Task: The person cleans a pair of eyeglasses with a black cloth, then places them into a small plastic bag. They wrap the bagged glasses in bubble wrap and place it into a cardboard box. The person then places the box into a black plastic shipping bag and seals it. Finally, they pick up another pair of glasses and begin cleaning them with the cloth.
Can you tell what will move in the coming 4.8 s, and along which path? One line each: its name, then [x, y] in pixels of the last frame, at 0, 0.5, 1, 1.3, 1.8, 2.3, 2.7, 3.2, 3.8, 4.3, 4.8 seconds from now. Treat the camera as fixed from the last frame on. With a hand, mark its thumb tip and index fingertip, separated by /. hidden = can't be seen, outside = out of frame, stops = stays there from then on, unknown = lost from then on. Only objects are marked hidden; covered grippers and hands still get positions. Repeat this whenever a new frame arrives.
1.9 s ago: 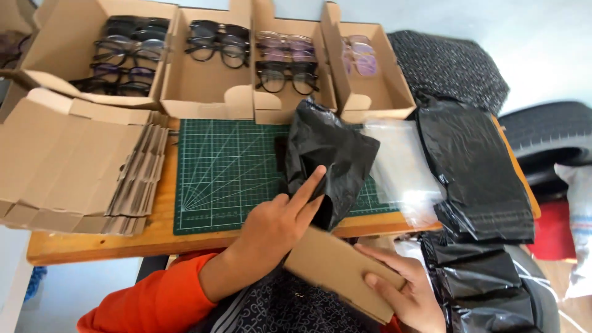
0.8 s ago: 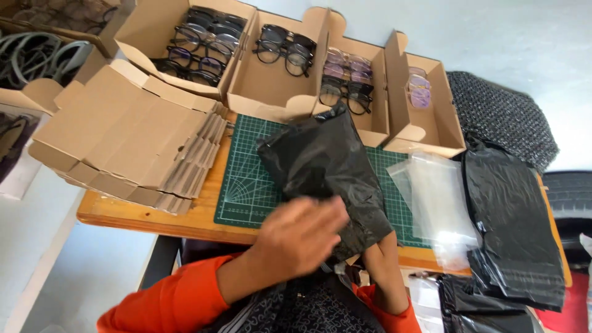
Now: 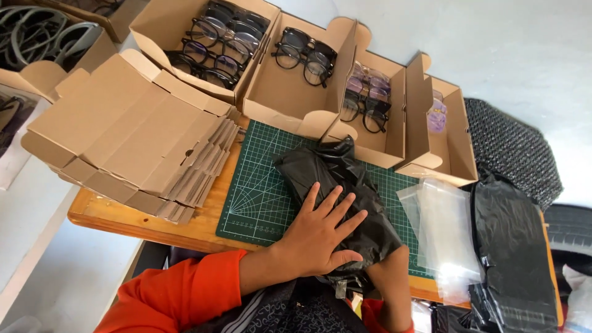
black plastic shipping bag: [340, 205] [320, 233] [328, 225] [333, 218] [324, 221] [319, 219] [317, 220] [328, 225] [337, 219] [339, 226] [394, 245]
left hand: [361, 258]/[366, 212] [313, 225]/[341, 202] [320, 216]/[301, 170] [311, 261]/[315, 195] [268, 266]/[297, 218] [281, 228]/[279, 200] [287, 202]/[277, 178] [308, 253]/[307, 187] [312, 248]/[306, 187] [306, 256]/[325, 194] [367, 276]/[373, 213]
right hand: [346, 250]/[350, 225] [334, 262]/[350, 215] [367, 293]/[395, 221] [359, 282]/[388, 239] [333, 275]/[330, 240] [359, 243]/[359, 231] [363, 229]/[365, 232] [381, 229]/[379, 236] [386, 249]/[407, 219] [384, 245]/[387, 204] [371, 268]/[401, 244]

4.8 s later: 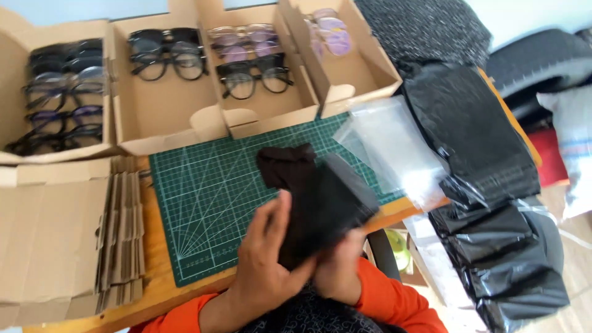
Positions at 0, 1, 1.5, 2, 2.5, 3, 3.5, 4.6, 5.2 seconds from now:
black plastic shipping bag: [324, 211] [528, 216] [481, 219] [481, 219] hidden hidden hidden hidden hidden
black-framed clear-lens eyeglasses: [257, 81] [257, 81] [257, 81] [257, 81] [246, 84] [262, 64] [261, 150] [243, 153] [243, 152]
left hand: [315, 254]/[285, 195] [321, 249]/[331, 205] [330, 237]/[337, 198] [310, 255]/[322, 225] [270, 218]/[279, 201] [246, 191]/[247, 177] [223, 172]/[213, 147] [207, 162]/[209, 154] [197, 171]/[204, 163]
right hand: [314, 245]/[335, 202] [526, 222]/[546, 224] [511, 217]/[519, 218] [335, 185]/[332, 181] [259, 68]/[257, 65] [272, 67]/[270, 60] [246, 151]/[246, 151] [269, 133]/[262, 130] [269, 138]/[260, 136]

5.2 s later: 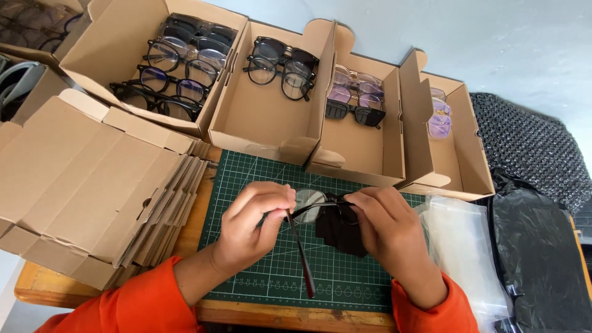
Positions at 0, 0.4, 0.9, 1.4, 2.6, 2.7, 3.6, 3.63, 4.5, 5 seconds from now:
black-framed clear-lens eyeglasses: [326, 204] [317, 197] [322, 204] [336, 237] [331, 194] [329, 193] [336, 202] [338, 203] [349, 219] [313, 203]
left hand: [281, 208]/[290, 203] [261, 194]/[270, 192] [269, 190]/[279, 184] [292, 205]/[298, 191] [279, 197]/[290, 196] [276, 192]/[287, 193] [281, 203]/[290, 206] [284, 206]/[293, 208] [326, 280]/[326, 265] [257, 200]/[257, 177]
right hand: [359, 204]/[351, 198] [373, 212]/[370, 214] [395, 214]/[385, 211] [401, 200]/[412, 178] [393, 209]/[400, 201] [391, 209]/[397, 207] [407, 201]/[412, 201] [410, 200]/[415, 199] [330, 281]/[323, 278] [368, 271]/[354, 272]

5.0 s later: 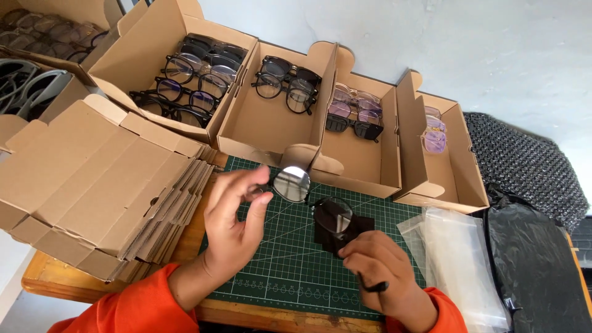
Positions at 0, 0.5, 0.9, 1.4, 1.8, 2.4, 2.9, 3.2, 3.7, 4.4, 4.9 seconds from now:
black-framed clear-lens eyeglasses: [312, 199] [326, 191] [316, 196] [323, 238] [328, 221] [304, 220] [300, 240] [305, 251] [347, 264] [331, 264] [334, 267]
black cleaning cloth: [342, 233] [342, 233] [342, 233] [342, 233] [342, 233] [342, 233] [336, 230] [350, 235] [370, 234] [368, 228] [339, 250]
left hand: [261, 193]/[262, 171] [267, 195]/[276, 188] [270, 193]/[277, 183] [272, 180]/[280, 178] [269, 182]/[282, 166] [268, 180]/[270, 167] [282, 194]/[292, 185] [291, 202]/[301, 194] [344, 203]/[358, 197] [325, 210]/[336, 201] [336, 231]/[346, 222]
right hand: [363, 264]/[350, 267] [403, 226]/[388, 221] [389, 223]/[375, 218] [381, 207]/[369, 186] [379, 209]/[369, 178] [356, 261]/[353, 235] [339, 223]/[346, 211] [366, 210]/[364, 219] [403, 195]/[392, 222] [403, 201]/[374, 209] [352, 240]/[359, 236]

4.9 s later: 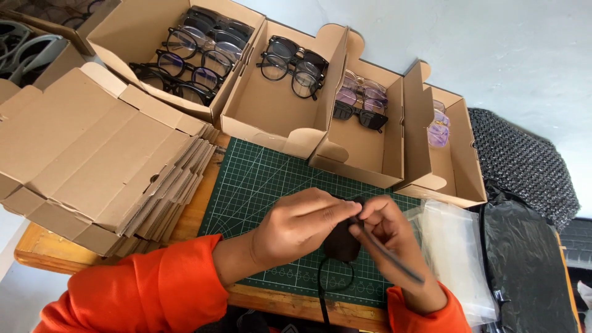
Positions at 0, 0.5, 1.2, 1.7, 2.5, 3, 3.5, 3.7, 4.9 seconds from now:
black-framed clear-lens eyeglasses: [338, 252] [357, 235] [391, 204] [392, 213] [373, 218] [373, 218] [375, 219] stops
black cleaning cloth: [342, 236] [377, 217] [413, 194] [414, 203] [395, 204] [401, 202] [404, 200] [396, 202] [398, 197]
left hand: [342, 216]/[355, 207] [345, 227]/[357, 196] [344, 224]/[356, 220] [352, 231]/[358, 231] [332, 230]/[339, 235] [331, 231]/[338, 235] [337, 235]/[340, 239] [335, 234]/[340, 239] [340, 242]/[342, 247]
right hand: [354, 227]/[363, 222] [380, 210]/[400, 191] [421, 193]/[445, 184] [410, 197]/[432, 167] [386, 201]/[412, 168] [405, 193]/[422, 166] [399, 195]/[416, 167] [395, 195]/[403, 167] [390, 200]/[417, 164]

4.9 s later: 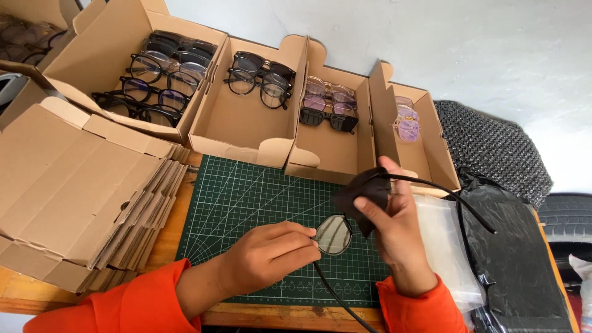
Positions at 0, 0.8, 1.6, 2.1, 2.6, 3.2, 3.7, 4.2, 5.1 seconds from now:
black-framed clear-lens eyeglasses: [350, 222] [348, 220] [348, 219] [347, 217] [345, 216] [348, 210] [349, 216] [349, 217] [364, 210]
black cleaning cloth: [364, 196] [365, 196] [371, 196] [362, 203] [363, 202] [372, 194] [368, 198] [365, 199] [382, 197]
left hand: [313, 248]/[315, 252] [314, 246]/[314, 251] [312, 246]/[311, 251] [315, 247]/[315, 247] [311, 242]/[314, 240] [308, 240]/[316, 238] [315, 250]/[319, 246] [316, 249]/[319, 246] [331, 299]/[336, 312]
right hand: [362, 200]/[384, 161] [364, 199]/[384, 161] [370, 195]/[386, 162] [360, 202]/[378, 162] [362, 208]/[368, 163] [373, 190]/[384, 159] [366, 196]/[381, 159] [360, 203]/[375, 161] [383, 186]/[395, 164]

